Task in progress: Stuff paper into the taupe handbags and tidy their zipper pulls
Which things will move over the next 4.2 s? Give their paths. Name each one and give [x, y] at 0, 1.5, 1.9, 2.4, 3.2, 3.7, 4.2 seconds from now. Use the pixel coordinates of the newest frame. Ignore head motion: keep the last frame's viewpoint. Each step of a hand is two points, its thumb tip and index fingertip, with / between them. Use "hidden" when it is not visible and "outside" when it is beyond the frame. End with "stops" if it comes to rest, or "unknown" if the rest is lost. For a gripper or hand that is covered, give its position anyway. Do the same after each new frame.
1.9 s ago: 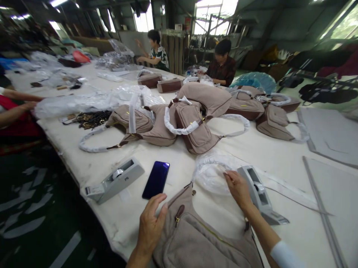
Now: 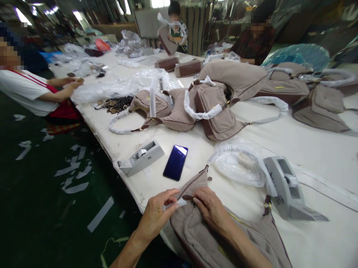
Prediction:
taupe handbag with wrapped strap: [224, 238] [227, 241] [228, 241] [228, 239] [223, 239] [222, 239] [230, 246]
small white paper piece: [179, 203] [179, 202] [188, 200] [187, 197] [184, 199] [183, 201] [186, 209]
left hand: [175, 204]/[180, 192] [175, 202]/[177, 192] [186, 200]/[188, 191] [189, 197]/[188, 194] [184, 200]/[183, 208] [182, 203]/[184, 205] [185, 210]/[190, 211]
right hand: [194, 199]/[191, 203] [197, 200]/[194, 204] [195, 199]/[190, 199] [195, 195]/[196, 202] [188, 201]/[189, 204] [188, 201]/[188, 205] [197, 216]/[195, 217]

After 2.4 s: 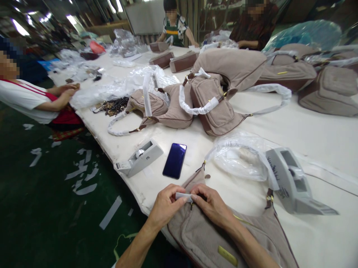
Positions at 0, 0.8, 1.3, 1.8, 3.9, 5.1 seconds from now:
taupe handbag with wrapped strap: [227, 238] [221, 239] [220, 238] [229, 245] [237, 244] [256, 262]
small white paper piece: [184, 197] [182, 198] [181, 201] [184, 208] [188, 211] [204, 224]
left hand: [186, 197]/[186, 192] [181, 200]/[181, 207] [179, 203]/[182, 205] [183, 209]/[188, 210] [192, 215]/[184, 219] [204, 230]/[205, 233]
right hand: [192, 194]/[194, 201] [185, 200]/[186, 203] [185, 201]/[186, 205] [195, 215]/[193, 216] [326, 227]/[335, 239] [209, 229]/[211, 244]

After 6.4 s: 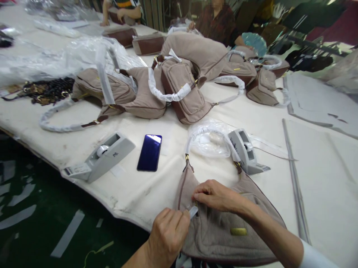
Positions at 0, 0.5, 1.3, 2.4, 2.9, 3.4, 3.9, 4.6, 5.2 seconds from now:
taupe handbag with wrapped strap: [232, 221] [230, 220] [227, 221] [228, 218] [207, 215] [210, 200] [218, 189] [207, 195] [199, 191]
small white paper piece: [193, 211] [192, 211] [180, 208] [188, 206] [168, 189] hidden hidden hidden hidden
small white paper piece: hidden hidden hidden hidden hidden hidden hidden [286, 140] [191, 169]
left hand: [185, 218]/[191, 217] [186, 220]/[190, 217] [185, 209]/[184, 215] [187, 207]/[184, 212] [163, 180]/[162, 165] [189, 168]/[192, 171] [206, 158]/[211, 157] [190, 161]/[192, 162] [196, 171]/[193, 173]
right hand: [197, 197]/[198, 208] [190, 206]/[185, 207] [190, 204]/[189, 206] [216, 203]/[211, 189] [197, 167]/[189, 161] [200, 160]/[202, 164] [210, 137]/[208, 139] [254, 151]/[245, 154] [200, 162]/[194, 162]

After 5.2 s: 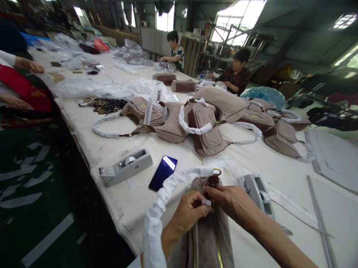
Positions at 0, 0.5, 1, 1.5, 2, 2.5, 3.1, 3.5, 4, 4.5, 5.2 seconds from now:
taupe handbag with wrapped strap: [210, 231] [207, 230] [210, 232] [212, 232] [214, 228] [214, 225] [215, 223] [214, 222] [218, 226] [217, 224] [221, 220]
small white paper piece: [206, 203] [188, 202] [197, 203] [199, 202] [207, 193] [207, 190] [207, 187] [204, 187] [209, 192] stops
left hand: [211, 207]/[206, 208] [195, 209]/[190, 205] [197, 199]/[196, 206] [198, 199]/[197, 202] [209, 188]/[210, 190] [211, 187]/[212, 189] [206, 187]/[208, 188] [204, 188]/[207, 187] [209, 192]/[213, 191] [212, 187]/[209, 191] [218, 197]/[208, 195]
right hand: [214, 198]/[208, 196] [211, 192]/[206, 192] [213, 193]/[207, 191] [215, 193]/[210, 192] [223, 191]/[216, 184] [220, 187]/[212, 185] [217, 189]/[210, 183] [217, 186]/[212, 189] [221, 192]/[215, 187] [219, 193]/[215, 188] [298, 220]/[293, 225]

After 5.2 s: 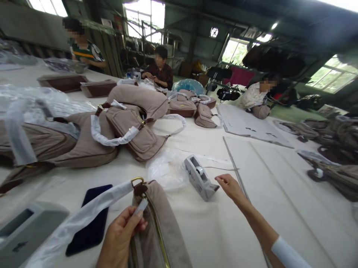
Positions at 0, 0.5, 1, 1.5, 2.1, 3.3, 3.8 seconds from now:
taupe handbag with wrapped strap: [158, 231] [158, 232] [156, 235] [146, 251] [145, 255] [138, 262] [137, 265]
small white paper piece: [140, 208] [141, 207] [140, 209] [140, 212] [141, 218] [137, 225] [141, 221]
left hand: [145, 212]/[141, 212] [144, 211]/[140, 209] [144, 212]/[142, 214] [143, 211]/[142, 218] [143, 220]/[143, 225] [138, 226]/[143, 234] [143, 224]/[148, 231]
right hand: [215, 178]/[215, 183] [222, 186]/[222, 191] [222, 197]/[224, 202] [141, 215]/[147, 222] [144, 214]/[143, 220] [149, 212]/[153, 213] [140, 220]/[146, 228]

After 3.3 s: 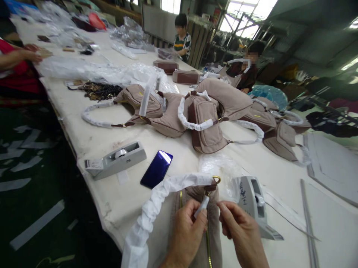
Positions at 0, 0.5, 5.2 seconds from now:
taupe handbag with wrapped strap: [200, 237] [199, 239] [195, 89]
taupe handbag with wrapped strap: [281, 141] [281, 141] [270, 152]
left hand: [206, 208]/[205, 218] [213, 212]/[212, 220] unknown
right hand: [219, 205]/[214, 207] [211, 206]/[211, 216] [284, 171]/[283, 174]

